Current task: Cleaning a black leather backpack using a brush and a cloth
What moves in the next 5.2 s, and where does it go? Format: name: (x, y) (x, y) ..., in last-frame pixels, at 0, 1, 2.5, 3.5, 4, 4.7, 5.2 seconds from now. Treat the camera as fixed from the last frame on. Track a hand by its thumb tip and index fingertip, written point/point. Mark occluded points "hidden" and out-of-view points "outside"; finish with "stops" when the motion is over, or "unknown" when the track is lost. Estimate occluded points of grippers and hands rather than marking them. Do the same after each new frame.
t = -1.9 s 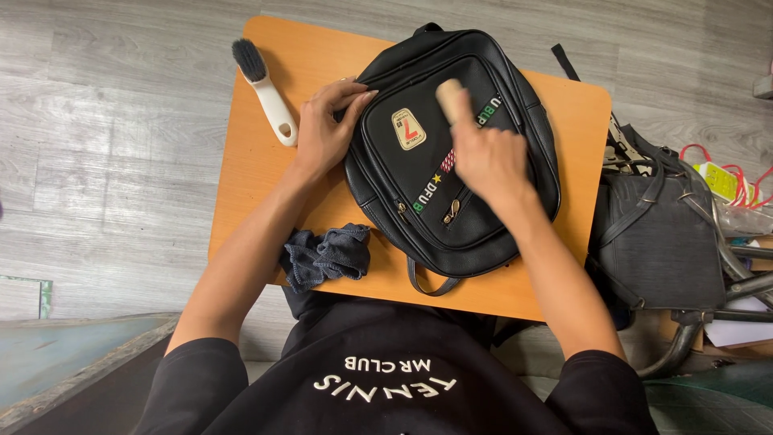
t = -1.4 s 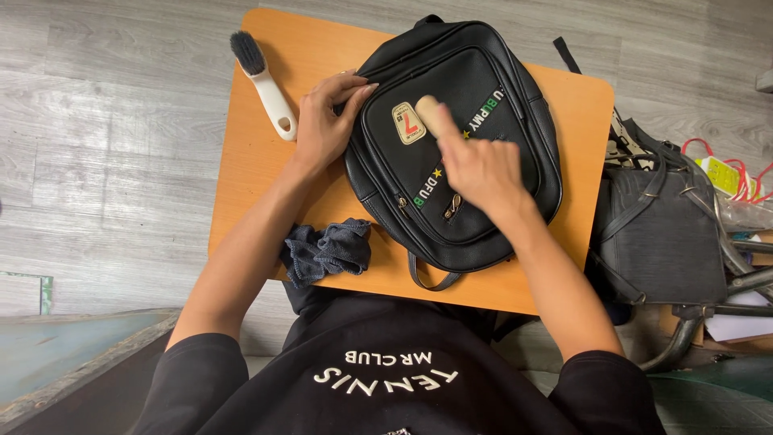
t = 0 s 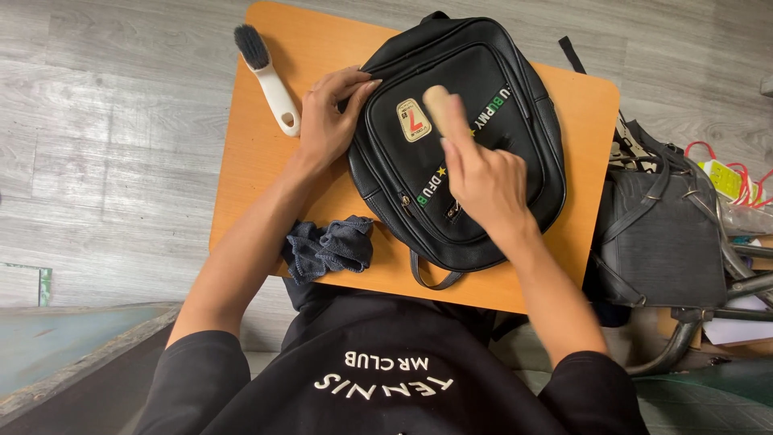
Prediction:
small wooden brush: (452, 126) (530, 134) stops
dark blue-gray cloth: (329, 248) (329, 248) (392, 104) (420, 158) (424, 141) (474, 99) (491, 63)
right hand: (447, 145)/(455, 99) (337, 302)/(331, 247) (398, 124)/(382, 102) (419, 183)/(409, 156) (425, 170)/(412, 141) (464, 115)/(478, 102) (474, 83)/(486, 55)

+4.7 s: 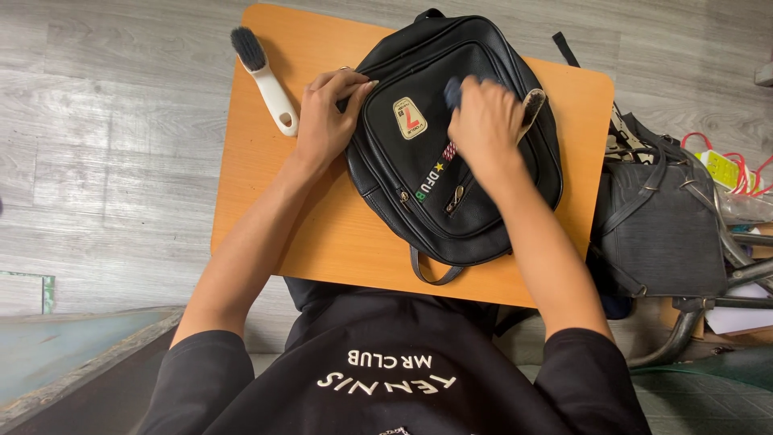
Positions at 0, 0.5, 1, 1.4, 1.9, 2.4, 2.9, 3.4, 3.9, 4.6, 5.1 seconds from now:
dark blue-gray cloth: (467, 94) (483, 59) (463, 59) (462, 49) (439, 64) (425, 65) (430, 109) (436, 108) (481, 56) (461, 65) (485, 51)
right hand: (459, 111)/(472, 97) (467, 78)/(477, 51) (457, 84)/(444, 63) (470, 73)/(453, 49) (459, 84)/(425, 65) (442, 85)/(416, 70) (437, 136)/(418, 121) (450, 133)/(426, 118) (477, 88)/(467, 58) (467, 85)/(449, 65) (481, 83)/(472, 50)

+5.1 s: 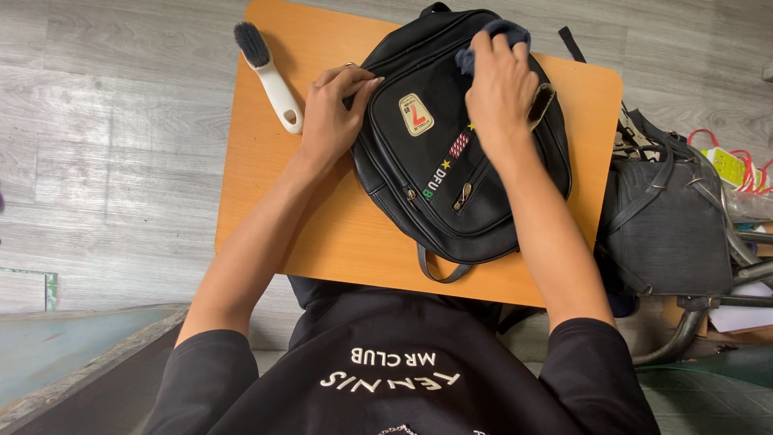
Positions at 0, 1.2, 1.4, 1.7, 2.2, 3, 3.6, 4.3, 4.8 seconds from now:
small wooden brush: (535, 118) (535, 118) (535, 118) (535, 118) (535, 118) (535, 118) (538, 133) (600, 157) (586, 145)
dark blue-gray cloth: (494, 48) (393, 96) (410, 121) (474, 104) (453, 122) (346, 233) stops
right hand: (489, 81)/(480, 47) (411, 108)/(380, 108) (432, 148)/(399, 142) (485, 127)/(458, 116) (468, 149)/(438, 137) (385, 243)/(380, 219) (525, 151)/(547, 130) (563, 156)/(579, 183) (527, 162)/(570, 168)

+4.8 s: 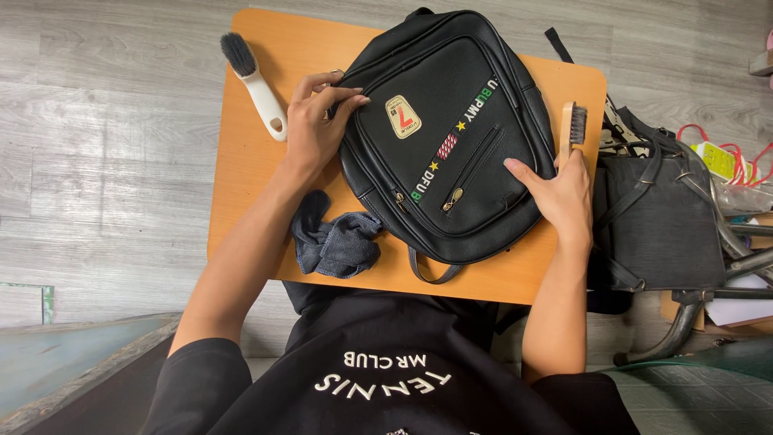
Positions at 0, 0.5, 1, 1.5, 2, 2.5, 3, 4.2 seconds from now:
black leather backpack: (447, 138) (448, 145) (511, 116) (520, 97) (461, 127) (453, 137) (444, 137) (452, 141)
small wooden brush: (568, 144) (580, 132) (718, 116) (635, 264) (486, 279) (481, 214) (569, 166) (608, 244)
left hand: (360, 98)/(360, 95) (360, 98)/(359, 94) (348, 88)/(346, 82) (345, 86)/(344, 85) (327, 79)/(330, 82) (320, 89)/(325, 94) (333, 101)/(331, 116) (351, 100)/(348, 111)
right hand: (511, 162)/(555, 167) (519, 161)/(543, 144) (606, 127)/(680, 124) (583, 166)/(638, 240) (487, 264)/(506, 255) (449, 261)/(457, 197) (502, 188)/(557, 202) (574, 205)/(588, 257)

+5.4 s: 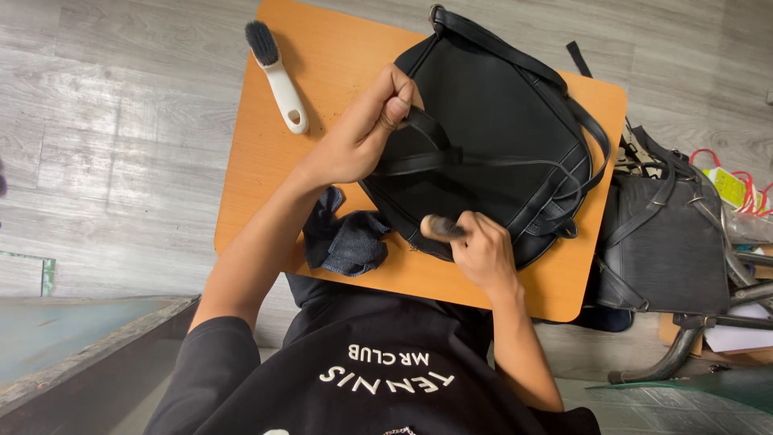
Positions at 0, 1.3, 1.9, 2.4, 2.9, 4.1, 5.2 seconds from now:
small wooden brush: (454, 232) (497, 269) (440, 313) (497, 261) (518, 171) (399, 144) (414, 152)
left hand: (400, 98)/(402, 115) (384, 107)/(378, 118) (402, 136)/(401, 135) (392, 179)/(384, 172) (386, 80)/(378, 85) (371, 126)/(361, 129) (377, 96)/(376, 113)
right hand: (462, 229)/(468, 238) (470, 268)/(498, 275) (438, 323)/(452, 314) (497, 277)/(509, 285) (514, 185)/(520, 195) (404, 161)/(389, 126) (424, 160)/(405, 134)

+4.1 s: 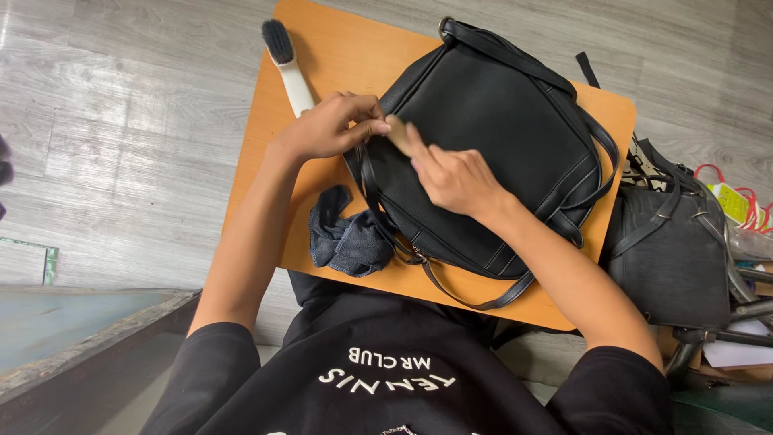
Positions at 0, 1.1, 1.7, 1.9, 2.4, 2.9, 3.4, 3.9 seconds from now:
small wooden brush: (414, 147) (427, 156) (482, 118) (458, 154) (519, 94) (478, 148) (450, 202) (489, 134)
left hand: (389, 128)/(378, 130) (396, 98)/(394, 115) stops
right hand: (418, 164)/(405, 129) (436, 164)/(420, 138) (480, 134)/(483, 93) (462, 164)/(446, 130) (521, 111)/(522, 76) (475, 163)/(472, 120) (454, 215)/(434, 189) (492, 147)/(482, 103)

